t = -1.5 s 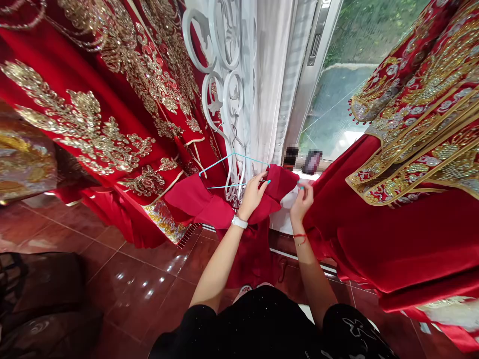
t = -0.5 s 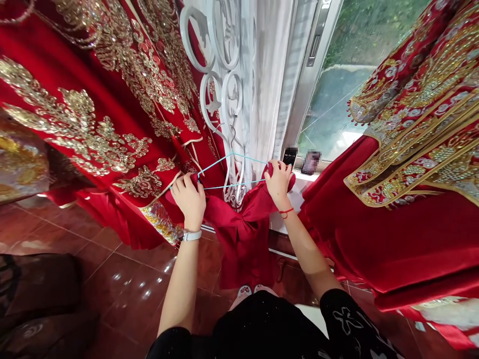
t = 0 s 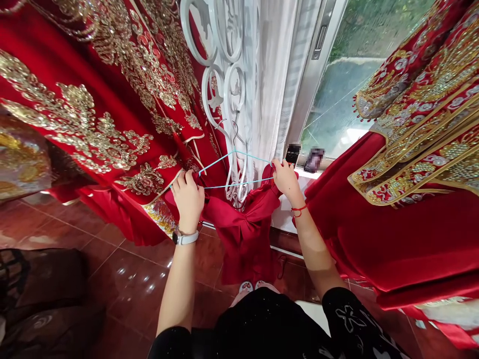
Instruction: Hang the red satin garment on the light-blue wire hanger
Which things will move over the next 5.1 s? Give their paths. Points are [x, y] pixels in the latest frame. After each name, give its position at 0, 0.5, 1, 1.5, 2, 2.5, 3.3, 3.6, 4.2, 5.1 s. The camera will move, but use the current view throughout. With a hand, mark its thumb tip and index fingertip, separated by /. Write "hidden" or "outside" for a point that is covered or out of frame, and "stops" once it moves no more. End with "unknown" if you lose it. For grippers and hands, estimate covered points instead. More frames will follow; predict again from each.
red satin garment: [244, 225] [242, 227] [245, 221] [247, 234] [249, 237] [248, 238] [246, 240] [244, 241] [244, 243] [249, 252]
left hand: [197, 185]/[192, 171] [190, 183]/[189, 176] [200, 183]/[193, 176] [220, 190]/[219, 180] [214, 187]/[217, 188] [206, 185]/[208, 181] [199, 212]/[201, 210] [201, 216]/[202, 213] [203, 219]/[203, 219] [226, 252]/[224, 250]

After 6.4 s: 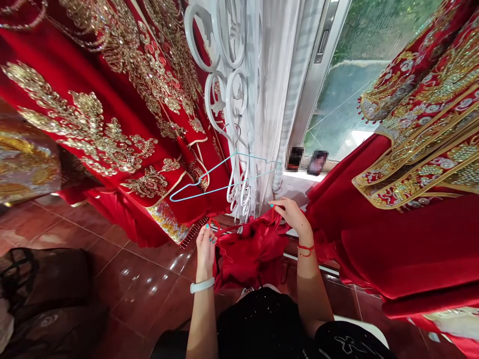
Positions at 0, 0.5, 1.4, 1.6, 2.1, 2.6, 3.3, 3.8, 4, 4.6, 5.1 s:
red satin garment: [249, 251] [249, 251] [249, 249] [249, 251] [247, 250] [236, 249] [236, 246] [236, 244] [236, 244] [243, 247] [242, 247]
light-blue wire hanger: [235, 170] [235, 170] [235, 170] [235, 170] [235, 170] [235, 170] [241, 172] stops
left hand: [211, 225]/[208, 233] [203, 227]/[199, 235] [213, 233]/[214, 227] [212, 236]/[214, 224] [211, 231]/[198, 217] [203, 215]/[176, 203] [191, 203]/[153, 193] [200, 195]/[166, 174] [206, 191]/[181, 166] [210, 196]/[214, 190] [212, 193]/[217, 183]

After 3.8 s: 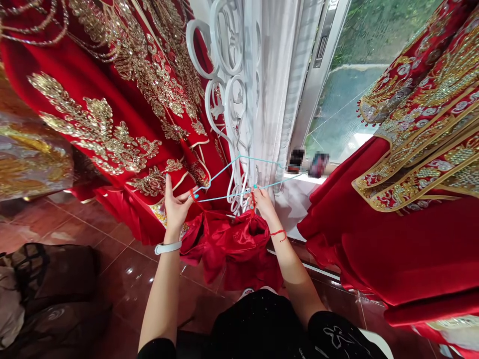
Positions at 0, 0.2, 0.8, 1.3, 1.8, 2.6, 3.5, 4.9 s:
red satin garment: [234, 243] [234, 244] [241, 247] [240, 246] [240, 247] [244, 244] [244, 237] [241, 239]
left hand: [200, 195]/[169, 175] [206, 191]/[183, 167] [209, 196]/[213, 190] [212, 193]/[217, 183] [216, 195]/[219, 185] [208, 192]/[210, 195] [205, 193]/[206, 196] unknown
right hand: [251, 184]/[252, 191] [250, 185]/[252, 191] [254, 184]/[254, 191] [253, 183]/[254, 192] [253, 185]/[255, 193] [294, 190]/[292, 184] [281, 171]/[280, 165] [275, 187]/[275, 171]

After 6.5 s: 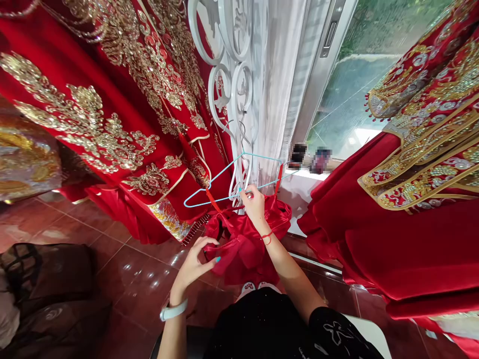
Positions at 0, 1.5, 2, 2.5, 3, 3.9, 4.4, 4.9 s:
red satin garment: [243, 244] [244, 245] [242, 244] [240, 243] [243, 238] [246, 233] [248, 232] [250, 232]
left hand: [216, 253]/[217, 247] [194, 219]/[185, 217] [196, 210]/[171, 210] [185, 209]/[171, 205] [207, 193]/[198, 183] [214, 194]/[210, 189] stops
right hand: [241, 190]/[246, 196] [243, 193]/[244, 198] [242, 194]/[239, 191] [240, 195]/[234, 196] [237, 195]/[233, 197] [276, 199]/[279, 191] [286, 213]/[286, 208] [298, 194]/[297, 195]

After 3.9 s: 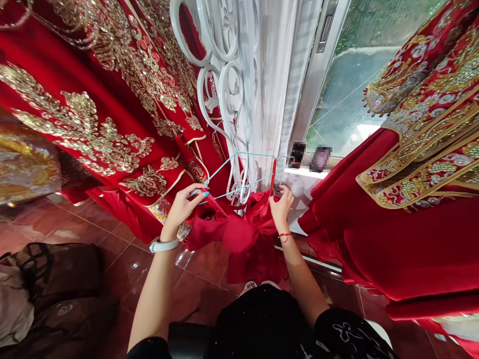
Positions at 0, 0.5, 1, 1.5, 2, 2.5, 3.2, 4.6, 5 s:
red satin garment: [241, 233] [245, 232] [246, 232] [250, 229] [252, 227] [248, 227] [244, 229] stops
left hand: [208, 195]/[206, 190] [209, 194]/[207, 189] [209, 194]/[207, 191] [207, 194]/[205, 192] [209, 192]/[207, 190] [207, 191]/[207, 190] [207, 211]/[198, 197] [215, 193]/[214, 188] [215, 192]/[212, 180]
right hand: [273, 199]/[277, 191] [284, 213]/[284, 207] [296, 194]/[294, 195] [299, 171]/[302, 166] [286, 162]/[284, 160] [282, 171]/[281, 163] [220, 206]/[218, 193] [213, 200]/[211, 200] [226, 197]/[222, 196]

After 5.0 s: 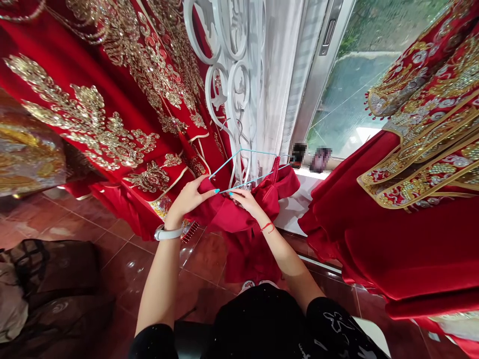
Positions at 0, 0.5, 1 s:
right hand: [228, 195]/[224, 194] [269, 188]/[265, 186] [296, 182]/[302, 170]

